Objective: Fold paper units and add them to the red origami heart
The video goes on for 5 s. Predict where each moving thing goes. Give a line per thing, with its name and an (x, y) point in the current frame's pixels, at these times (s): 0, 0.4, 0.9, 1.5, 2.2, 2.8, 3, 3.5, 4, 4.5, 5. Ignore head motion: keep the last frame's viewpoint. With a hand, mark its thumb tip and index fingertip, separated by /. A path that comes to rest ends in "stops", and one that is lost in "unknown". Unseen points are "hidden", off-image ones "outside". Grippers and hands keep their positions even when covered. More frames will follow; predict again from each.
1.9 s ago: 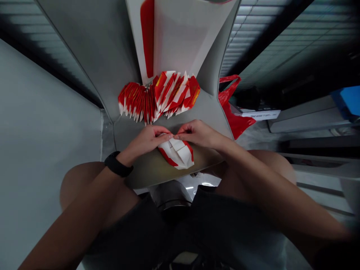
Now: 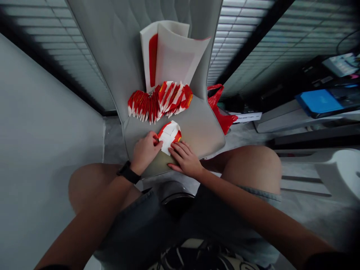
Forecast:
folded red, white and gold paper unit: (170, 137) (173, 144) (175, 151) (174, 148) (174, 148) (174, 147) (173, 147) (173, 147) (173, 147) (174, 149) (172, 147)
left hand: (162, 142)/(159, 139) (162, 160)/(168, 155) (165, 173)/(169, 161) (170, 166)/(169, 163) (170, 162)/(167, 161) (170, 170)/(174, 162) (170, 173)/(173, 161) (173, 173)/(173, 158) (174, 172)/(175, 157) (175, 175)/(176, 161) (168, 167)/(172, 162)
right hand: (169, 165)/(167, 150) (173, 171)/(169, 159) (176, 170)/(169, 169) (176, 161)/(175, 158) (176, 157)/(178, 157) (177, 156)/(182, 156) (180, 158)/(182, 155) (180, 156)/(183, 155) (180, 157)/(183, 155) (190, 145)/(186, 143) (179, 141)/(173, 132)

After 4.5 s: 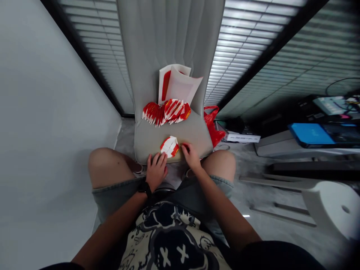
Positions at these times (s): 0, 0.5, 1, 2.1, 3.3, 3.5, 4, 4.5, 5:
left hand: (166, 167)/(169, 156) (162, 159)/(166, 156) (162, 165)/(164, 155) (162, 162)/(168, 158) (163, 152)/(163, 149) (161, 151)/(161, 150) (163, 150)/(160, 148) (161, 150)/(162, 145) (170, 152)/(169, 150)
right hand: (182, 146)/(180, 145) (174, 142)/(171, 135) (173, 163)/(172, 153) (175, 161)/(172, 157) (175, 151)/(175, 152) (176, 150)/(178, 152) (175, 149)/(176, 151) (173, 145)/(177, 145) (175, 150)/(176, 146)

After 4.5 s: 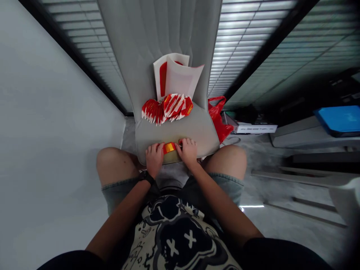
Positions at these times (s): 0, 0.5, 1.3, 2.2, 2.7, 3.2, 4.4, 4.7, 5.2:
folded red, white and gold paper unit: (169, 148) (174, 148) (172, 161) (173, 165) (174, 163) (173, 163) (174, 158) stops
left hand: (164, 150)/(164, 144) (172, 152)/(171, 150) (172, 162)/(173, 160) (171, 164)/(172, 162) (174, 160)/(175, 158) (167, 163)/(167, 162) (163, 161)/(161, 161) stops
right hand: (176, 144)/(180, 143) (177, 150)/(179, 145) (177, 157)/(175, 155) (179, 164)/(175, 163) (178, 163)/(175, 162) (179, 162)/(176, 161) (182, 159)/(180, 155) stops

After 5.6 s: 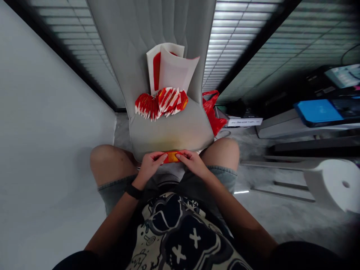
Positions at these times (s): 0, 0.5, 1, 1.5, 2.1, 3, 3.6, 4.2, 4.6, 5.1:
folded red, white and gold paper unit: (172, 157) (174, 155) (173, 154) (172, 153) (170, 148) (169, 148) (170, 159) (174, 159) (173, 160) (175, 161)
left hand: (166, 155)/(167, 156) (173, 151)/(175, 152) (168, 151)/(170, 152) (169, 148)/(169, 149) (165, 145)/(166, 145) (165, 145)/(165, 147) (168, 155)/(165, 160) (172, 156)/(167, 160) (170, 158)/(167, 162) (172, 157)/(173, 156)
right hand: (177, 156)/(175, 156) (177, 148)/(177, 154) (173, 156)/(172, 156) (172, 156)/(171, 160) (172, 158)/(171, 159) (173, 157)/(173, 167) (180, 163)/(181, 173) (183, 168)/(184, 174) (182, 170)/(182, 178) (179, 155)/(178, 156)

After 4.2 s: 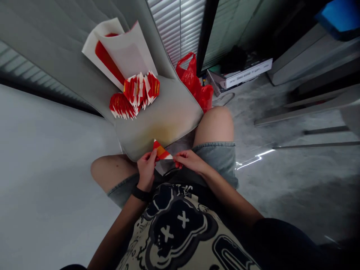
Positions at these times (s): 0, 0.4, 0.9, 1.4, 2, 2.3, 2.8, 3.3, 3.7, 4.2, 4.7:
folded red, white and gold paper unit: (161, 151) (157, 153) (147, 160) (142, 165) (143, 161) (146, 158) (150, 155) (150, 161) (165, 161) (180, 149) (184, 126)
left hand: (156, 149)/(157, 154) (154, 153)/(156, 155) (150, 153)/(155, 151) (145, 155)/(149, 153) (145, 155)/(148, 152) (146, 151)/(149, 149) (151, 151)/(155, 150) (152, 156)/(158, 156) (163, 157)/(167, 160) (181, 163)/(186, 158) (132, 130)/(131, 128)
right hand: (171, 158)/(174, 163) (169, 161)/(172, 167) (153, 150)/(158, 150) (147, 148)/(152, 148) (147, 143)/(150, 142) (149, 149)/(151, 147) (154, 154)/(159, 155) (153, 158)/(159, 159) (169, 160)/(170, 159) (183, 151)/(180, 146) (187, 119)/(191, 120)

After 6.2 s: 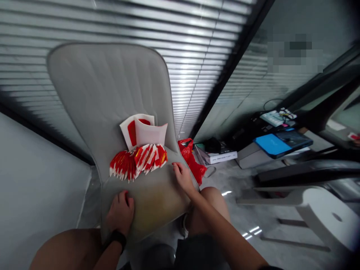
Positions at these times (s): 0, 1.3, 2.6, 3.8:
white paper sheet with red and gold square: (151, 134) (149, 128) (149, 224) (148, 209)
left hand: (128, 196)/(126, 192) (129, 196)/(130, 192) (137, 246)/(139, 241) (116, 208)/(122, 196)
right hand: (175, 162)/(172, 164) (159, 111)/(160, 112) (166, 246)/(164, 234) (175, 217)/(169, 210)

